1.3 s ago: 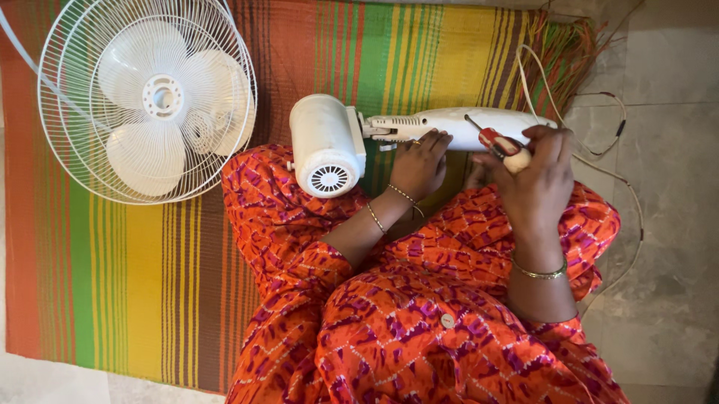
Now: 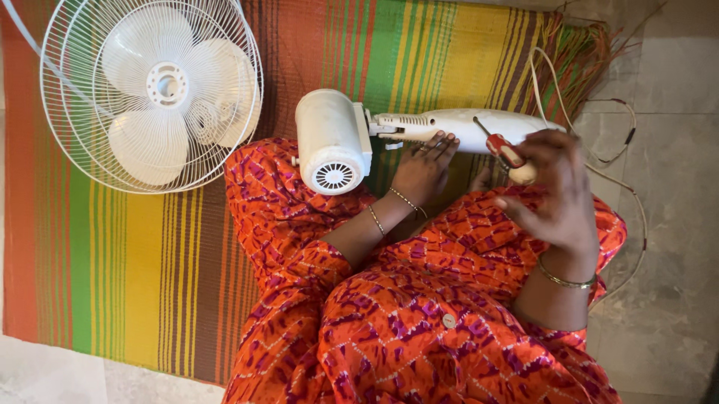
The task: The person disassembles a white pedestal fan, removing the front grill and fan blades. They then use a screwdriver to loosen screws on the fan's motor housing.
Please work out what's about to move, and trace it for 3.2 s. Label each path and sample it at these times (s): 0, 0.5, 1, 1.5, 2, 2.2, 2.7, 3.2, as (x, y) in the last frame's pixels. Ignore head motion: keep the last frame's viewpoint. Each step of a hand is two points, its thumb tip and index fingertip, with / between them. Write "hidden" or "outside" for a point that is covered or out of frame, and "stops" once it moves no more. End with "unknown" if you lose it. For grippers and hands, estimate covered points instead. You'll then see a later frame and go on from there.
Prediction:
screwdriver with stars-and-stripes handle: (500, 147) (501, 146) (500, 150) (514, 150) (573, 153) (582, 148) (580, 142) (569, 146)
left hand: (444, 169)/(454, 140) (443, 170)/(454, 141) (442, 170)/(454, 143) (443, 170)/(455, 142) (446, 162)/(450, 135) (439, 139)/(452, 126) (430, 141)/(437, 141) (433, 141)/(434, 142)
right hand: (497, 196)/(522, 158) (493, 185)/(523, 154) (483, 182)/(524, 140) (524, 180)/(533, 161) (655, 168)/(673, 157) (664, 166)/(683, 149) (663, 159)/(673, 144) (656, 156)/(662, 141)

